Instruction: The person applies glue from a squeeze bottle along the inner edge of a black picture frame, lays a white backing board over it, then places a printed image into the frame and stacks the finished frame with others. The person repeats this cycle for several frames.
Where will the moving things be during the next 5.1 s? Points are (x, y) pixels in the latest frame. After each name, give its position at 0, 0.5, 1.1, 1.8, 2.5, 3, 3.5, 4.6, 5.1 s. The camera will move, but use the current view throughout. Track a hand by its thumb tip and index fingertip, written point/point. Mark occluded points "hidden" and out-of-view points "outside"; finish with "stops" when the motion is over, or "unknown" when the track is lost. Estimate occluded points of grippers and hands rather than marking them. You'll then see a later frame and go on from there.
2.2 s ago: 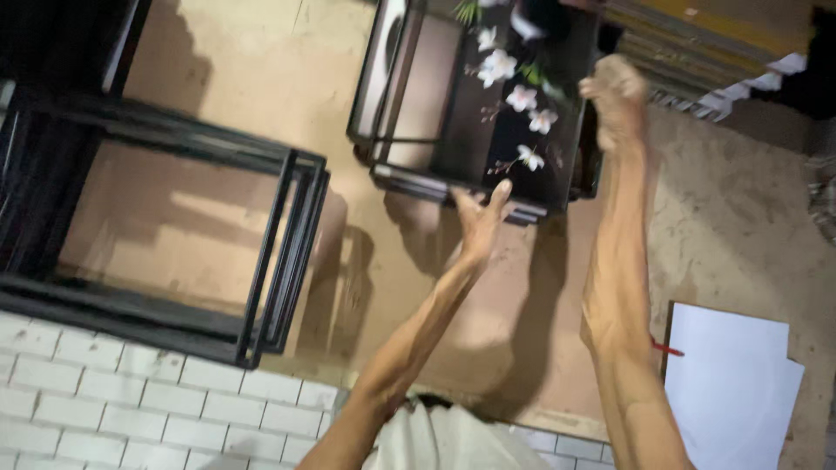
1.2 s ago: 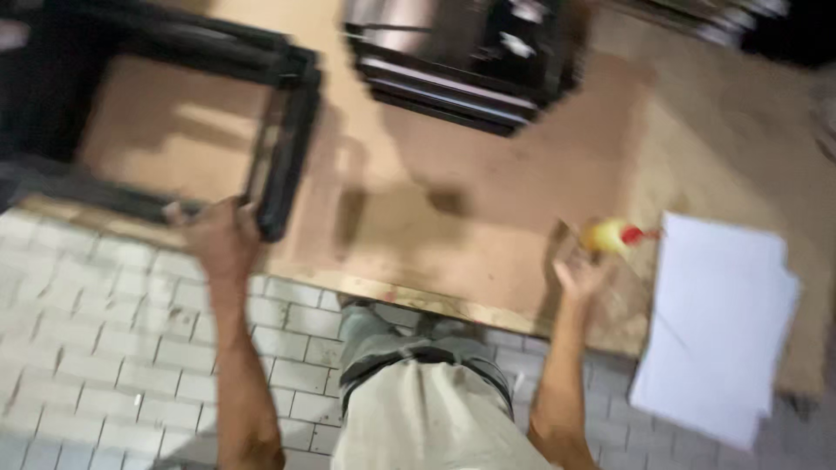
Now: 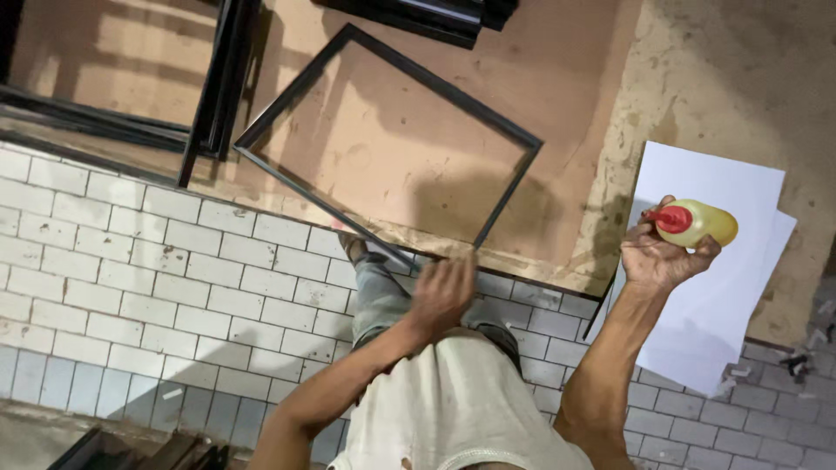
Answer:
yellow glue bottle with red nozzle: (692, 223) (624, 218) (391, 158) (367, 169) (389, 104) (395, 23) (448, 82) (501, 225) (485, 312)
black picture frame: (388, 154) (415, 148) (415, 162) (408, 157) (419, 165) (422, 166) (429, 163) (434, 171) (429, 172)
left hand: (461, 280)/(466, 250) (362, 206)/(339, 171) (350, 216)/(310, 191) (357, 219)/(321, 193) (361, 221)/(325, 196) (360, 222)/(326, 197) (353, 220)/(317, 193) (361, 240)/(313, 192) (364, 238)/(313, 193)
right hand: (707, 238)/(683, 204) (614, 230)/(620, 210) (396, 175)/(395, 154) (373, 183)/(374, 168) (394, 119)/(396, 104) (397, 34)/(403, 19) (438, 87)/(457, 60) (495, 228)/(513, 199) (481, 313)/(491, 288)

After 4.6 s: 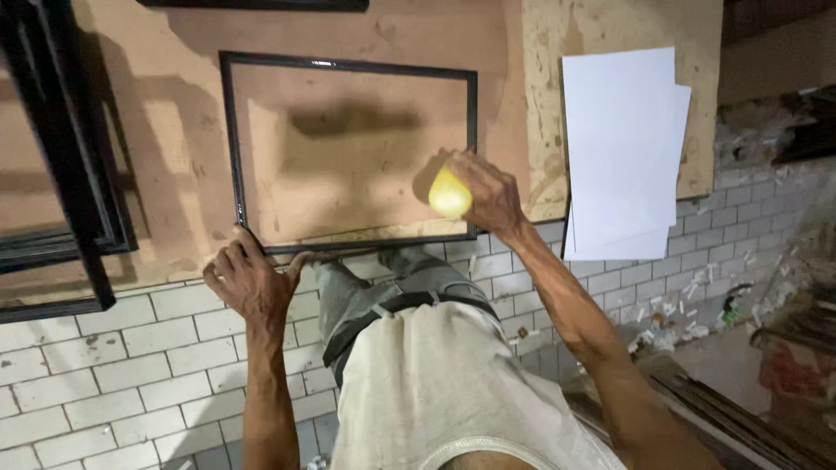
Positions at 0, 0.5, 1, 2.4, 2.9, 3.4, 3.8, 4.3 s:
yellow glue bottle with red nozzle: (451, 192) (466, 279) (367, 199) (518, 93) (516, 65) stops
Arabic calligraphy print with white back: (620, 146) (620, 146) (620, 146) (620, 146) (620, 146) (588, 156) (638, 141) (715, 194)
left hand: (311, 256)/(237, 229) (314, 253)/(236, 231) (322, 248)/(239, 229) (378, 237)/(365, 227) (412, 246)/(410, 231) (545, 235)/(545, 224) (534, 210)/(524, 202) (549, 85)/(514, 44)
right hand: (443, 194)/(451, 161) (460, 278)/(462, 253) (370, 220)/(355, 175) (543, 70)/(514, 61) (558, 98)/(532, 95) (526, 201)/(563, 192) (619, 194)/(625, 182) outside

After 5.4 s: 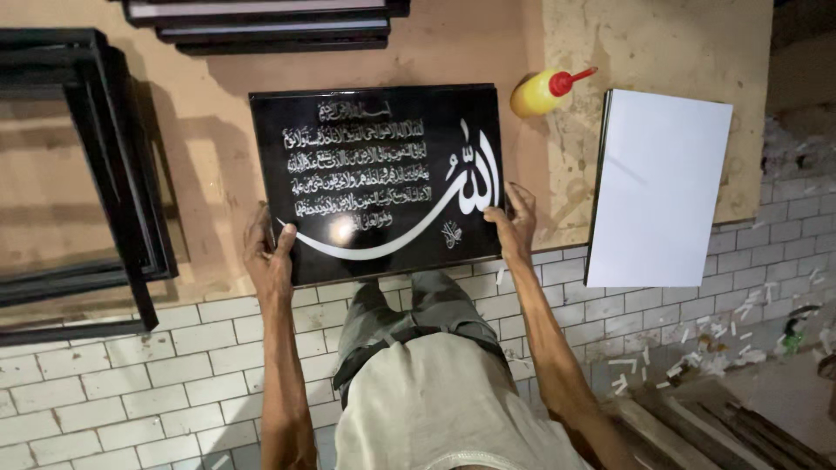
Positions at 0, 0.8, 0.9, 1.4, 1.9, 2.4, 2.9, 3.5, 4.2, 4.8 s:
black picture frame: (381, 183) (379, 175) (381, 174) (387, 169) (394, 191) (415, 209) (435, 230) (393, 214) (388, 217) outside
Arabic calligraphy print with white back: (381, 185) (378, 176) (380, 175) (384, 171) (393, 193) (414, 214) (434, 233) (391, 217) (387, 219) outside
left hand: (292, 225)/(266, 204) (309, 215)/(267, 195) (319, 217)/(268, 193) (325, 214)/(268, 185) (320, 224)/(280, 198) (297, 183)/(288, 158) (304, 234)/(311, 212) (279, 216)/(250, 186) (276, 236)/(254, 214) outside
right hand: (488, 207)/(502, 182) (485, 201)/(498, 174) (484, 199)/(501, 169) (481, 203)/(504, 158) (509, 206)/(528, 173) (369, 324)/(366, 312) (412, 354)/(410, 345) (376, 335)/(374, 319) (502, 205)/(500, 199) outside

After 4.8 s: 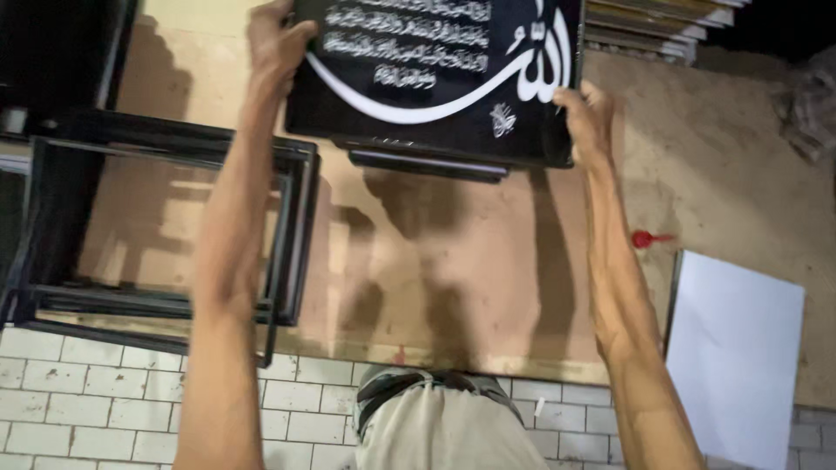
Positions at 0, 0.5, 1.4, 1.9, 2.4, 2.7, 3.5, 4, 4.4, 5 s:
yellow glue bottle with red nozzle: (637, 240) (637, 240) (637, 240) (625, 253) (681, 295) (722, 325) (437, 324) (415, 315) (428, 270) (424, 213)
black picture frame: (434, 59) (430, 40) (421, 99) stops
black picture frame: (146, 248) (146, 248) (196, 238) (164, 218) (453, 263) (473, 271) (469, 280) stops
Arabic calligraphy print with white back: (434, 59) (430, 40) (422, 100) stops
left hand: (320, 23)/outside (321, 27)/(296, 28) (239, 333)/(241, 317) (230, 335)/(244, 308) (485, 364)/(511, 348) (528, 353)/(545, 331) (407, 336)/(365, 311) (407, 337)/(373, 318) (406, 341)/(373, 321) (406, 344)/(372, 326)
right hand: (559, 93)/(557, 93) (579, 99)/(582, 89) (656, 259)/(624, 226) (633, 213)/(613, 200) (616, 199)/(605, 188) (710, 308)/(707, 295) (451, 310)/(453, 291) (430, 310)/(433, 296) (439, 268)/(444, 252) (428, 208)/(442, 183)

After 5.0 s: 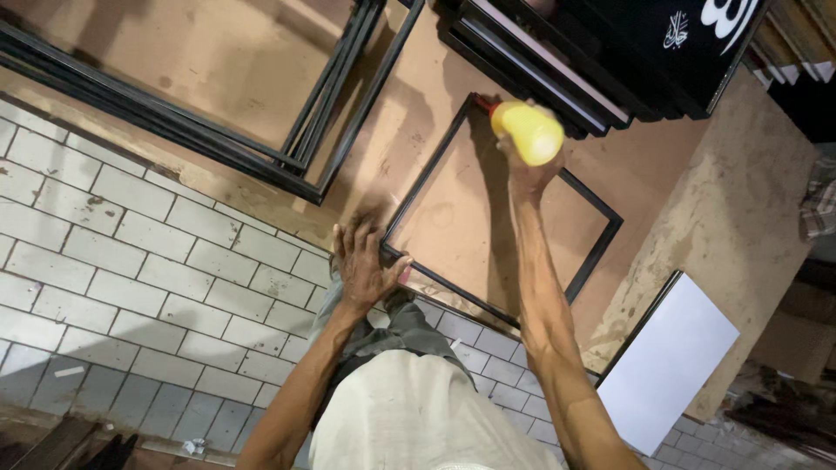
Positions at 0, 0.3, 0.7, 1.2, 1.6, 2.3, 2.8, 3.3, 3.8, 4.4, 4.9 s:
yellow glue bottle with red nozzle: (526, 131) (586, 192) (666, 255) (577, 295) (541, 367) (456, 228) (507, 275) (624, 307) (653, 304) stops
left hand: (408, 260)/(380, 228) (403, 258)/(373, 228) (396, 256)/(367, 233) (399, 254)/(369, 232) (403, 254)/(372, 230) (427, 270)/(386, 226) (414, 267)/(380, 221) (439, 301)/(429, 267) (552, 388)/(551, 376) (580, 390)/(577, 383) (611, 407)/(599, 397)
right hand: (506, 127)/(537, 105) (561, 183)/(595, 167) (646, 241)/(668, 237) (562, 291)/(590, 275) (536, 363)/(552, 345) (446, 247)/(453, 218) (491, 282)/(497, 270) (649, 307)/(630, 282) (652, 350)/(632, 331) (626, 411)/(658, 420) (634, 425)/(645, 416)

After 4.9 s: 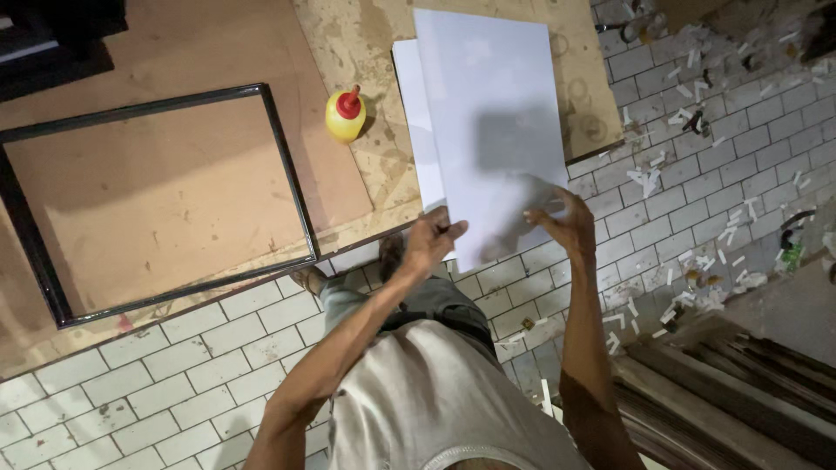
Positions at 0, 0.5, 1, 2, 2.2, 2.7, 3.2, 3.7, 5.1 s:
black picture frame: (157, 202) (157, 202) (157, 202) (157, 202) (161, 192) (187, 199) (166, 203) (177, 198) outside
orchid print with white back: (494, 137) (654, 176) (394, 223) (194, 188) (185, 187) (192, 198) (180, 201) (186, 196) outside
left hand: (464, 226)/(460, 224) (495, 305)/(525, 275) (141, 349)/(100, 297) (107, 245)/(56, 219) (102, 247)/(54, 223) (126, 303)/(97, 289) (106, 300)/(81, 283) (121, 301)/(89, 290) (23, 68)/(25, 50)
right hand: (526, 212)/(546, 190) (740, 200)/(706, 177) (499, 313)/(526, 255) (291, 158)/(295, 125) (286, 161)/(295, 122) (337, 243)/(346, 221) (265, 152)/(282, 97) (317, 243)/(337, 227) outside

